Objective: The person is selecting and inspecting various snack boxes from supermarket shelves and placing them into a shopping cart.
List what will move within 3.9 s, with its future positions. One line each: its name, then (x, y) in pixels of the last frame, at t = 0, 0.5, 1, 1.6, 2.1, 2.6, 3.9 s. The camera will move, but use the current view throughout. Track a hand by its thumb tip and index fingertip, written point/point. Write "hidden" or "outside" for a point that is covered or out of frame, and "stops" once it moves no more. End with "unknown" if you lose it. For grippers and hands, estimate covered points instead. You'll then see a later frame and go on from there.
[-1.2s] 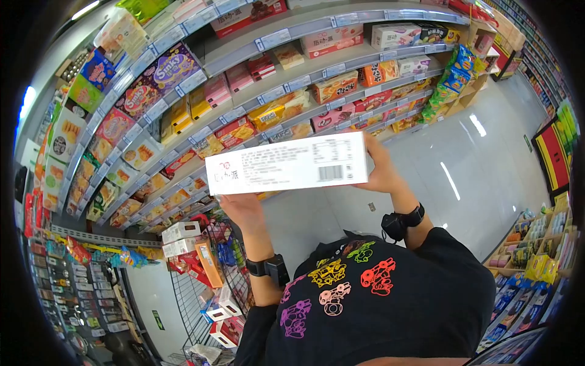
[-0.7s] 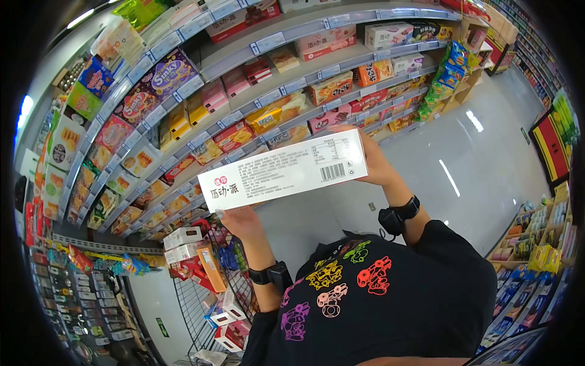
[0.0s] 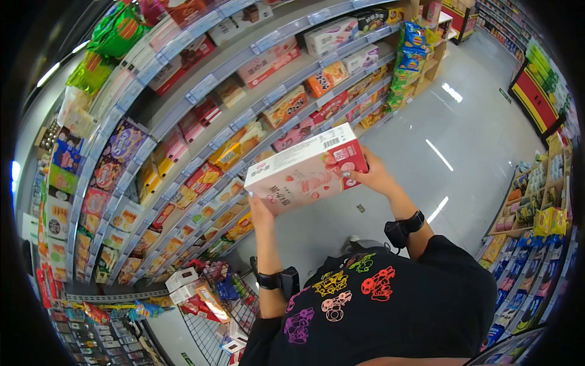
pink and white strawberry pie box: (306, 171) (346, 144) (294, 76) (279, 63) (275, 66) (277, 63) (287, 62)
left hand: (251, 193)/(256, 185) (302, 153)/(302, 150) (266, 97)/(253, 86) (249, 82)/(236, 75) (249, 80)/(238, 79) (248, 83)/(243, 81) (260, 90)/(245, 79)
right hand: (346, 175)/(352, 148) (380, 145)/(385, 134) (328, 85)/(329, 71) (309, 63)/(308, 51) (299, 55)/(296, 47) (306, 40)/(300, 39) (322, 60)/(318, 42)

